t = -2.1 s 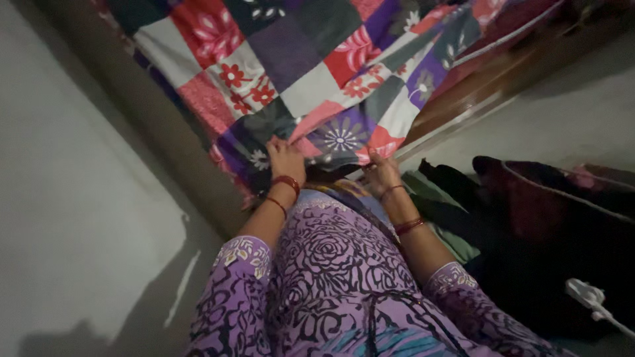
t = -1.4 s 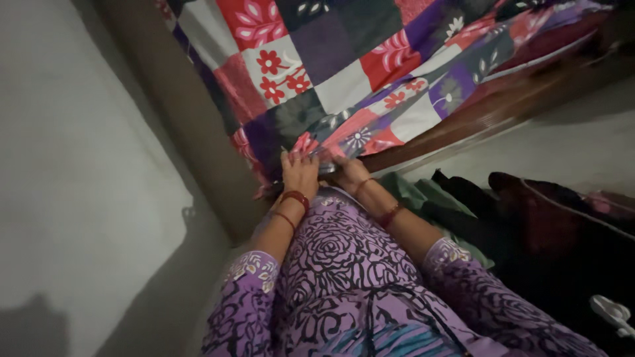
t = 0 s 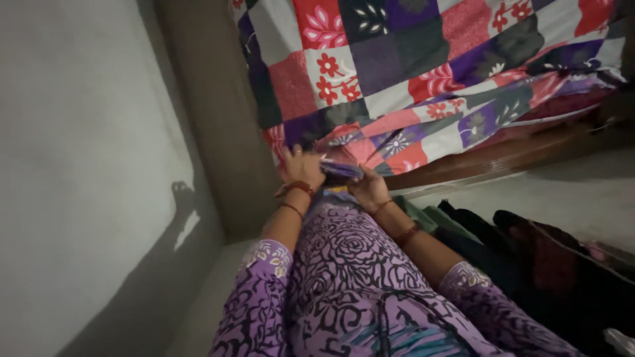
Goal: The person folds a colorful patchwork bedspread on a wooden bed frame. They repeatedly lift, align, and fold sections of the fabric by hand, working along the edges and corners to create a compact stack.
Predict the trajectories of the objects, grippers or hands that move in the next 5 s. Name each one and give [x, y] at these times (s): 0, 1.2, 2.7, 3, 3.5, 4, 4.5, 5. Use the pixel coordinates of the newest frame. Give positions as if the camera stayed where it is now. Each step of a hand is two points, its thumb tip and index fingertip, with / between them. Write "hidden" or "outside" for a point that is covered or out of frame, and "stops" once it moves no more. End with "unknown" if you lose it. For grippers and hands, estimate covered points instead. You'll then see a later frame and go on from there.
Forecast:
floral patchwork bedspread: [382, 69] [384, 71] [385, 78] [384, 81] [378, 80] [373, 72] [376, 65] [386, 32]
left hand: [316, 169]/[317, 162] [333, 148]/[343, 154] [277, 189]/[281, 179] [286, 186]/[284, 196] [289, 193]/[272, 183] [340, 193]/[343, 158] [344, 190]/[347, 183] [355, 191]/[356, 167]
right hand: [363, 164]/[357, 165] [358, 171]/[338, 179] [326, 172]/[325, 173] [364, 155]/[402, 140] [357, 183]/[360, 180] [344, 189]/[345, 189] [376, 174]/[374, 157] [415, 171]/[415, 162]

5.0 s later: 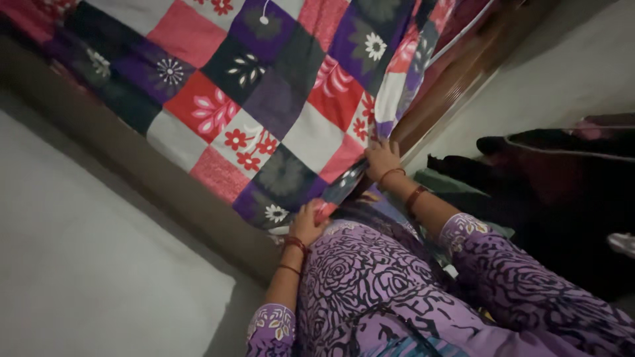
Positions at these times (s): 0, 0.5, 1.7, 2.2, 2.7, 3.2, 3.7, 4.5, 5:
floral patchwork bedspread: [258, 79] [263, 33] [265, 2] [280, 2] [277, 6] [291, 7] outside outside [317, 1]
left hand: [328, 221]/[317, 200] [366, 167]/[362, 150] [401, 123]/[383, 104] [396, 102]/[385, 102] [405, 105]/[403, 89] [431, 125]/[434, 95] [450, 126]/[457, 97] [454, 97]/[450, 64] [448, 101]/[441, 85]
right hand: [369, 168]/[364, 159] [366, 160]/[364, 149] [398, 117]/[395, 107] [406, 91]/[411, 83] [402, 73]/[401, 73] [454, 68]/[460, 66] [464, 53]/[467, 49] [463, 48]/[470, 43] [460, 54]/[463, 49]

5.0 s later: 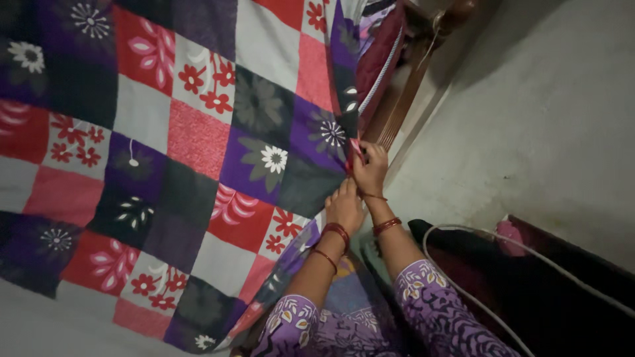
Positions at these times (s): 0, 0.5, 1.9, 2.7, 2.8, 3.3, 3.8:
floral patchwork bedspread: [164, 154] [171, 135] [170, 149] stops
left hand: [359, 199]/[351, 179] [358, 191]/[351, 176] [365, 181]/[359, 169] [359, 188]/[356, 167] [355, 191]/[356, 169] [364, 190]/[355, 170] [366, 195]/[357, 174]
right hand: [356, 151]/[358, 146] [359, 149]/[362, 144] [359, 103]/[364, 97] [352, 98]/[352, 91] [345, 97]/[340, 93] [333, 82]/[337, 65] [286, 105]/[293, 60]

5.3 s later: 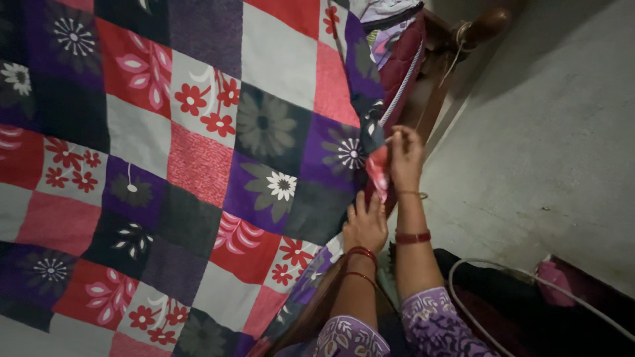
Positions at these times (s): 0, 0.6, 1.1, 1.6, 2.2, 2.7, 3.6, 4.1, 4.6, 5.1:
floral patchwork bedspread: [169, 169] [177, 174] [182, 177] [191, 181] [192, 179] [190, 169] [196, 169] [199, 175] [194, 171] [194, 162]
left hand: [381, 209]/[375, 193] [381, 207]/[374, 184] [381, 207]/[375, 184] [388, 191]/[378, 181] [394, 194]/[397, 168] [390, 200]/[389, 180] [398, 190]/[398, 167] stops
right hand: [392, 134]/[392, 128] [394, 152]/[391, 142] [423, 154]/[422, 145] [426, 148]/[427, 143] [428, 145]/[433, 139] [383, 109]/[396, 85] [409, 105]/[407, 98] [414, 106]/[419, 90] [420, 108]/[424, 88] [421, 116]/[426, 89]

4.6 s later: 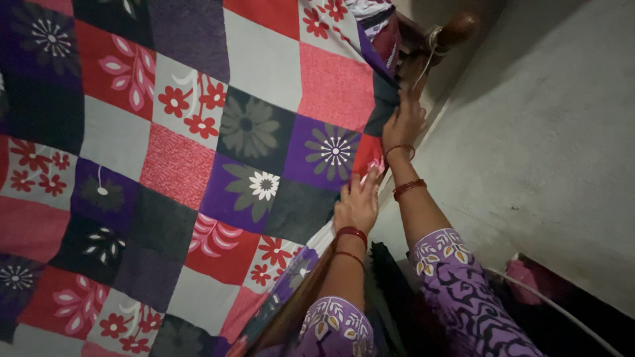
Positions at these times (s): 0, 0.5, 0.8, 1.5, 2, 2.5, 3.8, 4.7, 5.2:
floral patchwork bedspread: [169, 174] [168, 164] [173, 164] [173, 153] [163, 155] [160, 153] [163, 153] stops
right hand: [396, 111]/[399, 91] [397, 118]/[402, 92] [396, 119]/[394, 99] [394, 102]/[417, 84] [375, 74]/[374, 78] [343, 61]/[348, 58] [407, 63]/[419, 52] [428, 68]/[440, 58] [377, 140]/[392, 115]

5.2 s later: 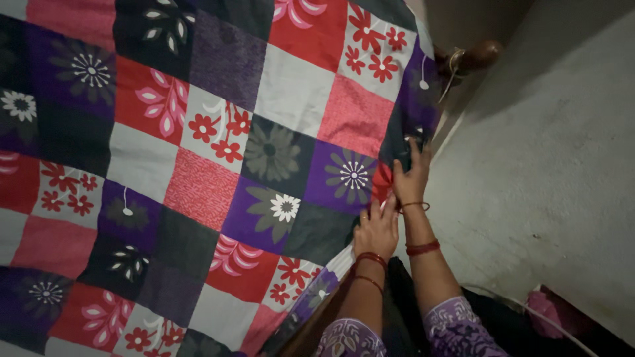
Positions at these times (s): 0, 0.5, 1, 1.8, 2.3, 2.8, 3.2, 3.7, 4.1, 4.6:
floral patchwork bedspread: [189, 174] [184, 177] [173, 182] [113, 186] [106, 205] [113, 229] [142, 237] [182, 237] [183, 251] [162, 289]
left hand: [396, 217]/[392, 195] [396, 214]/[392, 192] [357, 265]/[346, 243] [330, 289]/[327, 278] [307, 318]/[303, 303] [298, 341]/[299, 332] [298, 352]/[292, 340] outside/[275, 352] outside outside
right hand: [396, 162]/[411, 139] [401, 157]/[412, 135] [400, 155]/[411, 133] [327, 277]/[331, 268] [346, 273]/[356, 270] [307, 308]/[305, 300] [301, 331]/[292, 328] [330, 330]/[330, 322] [328, 340]/[326, 322] outside

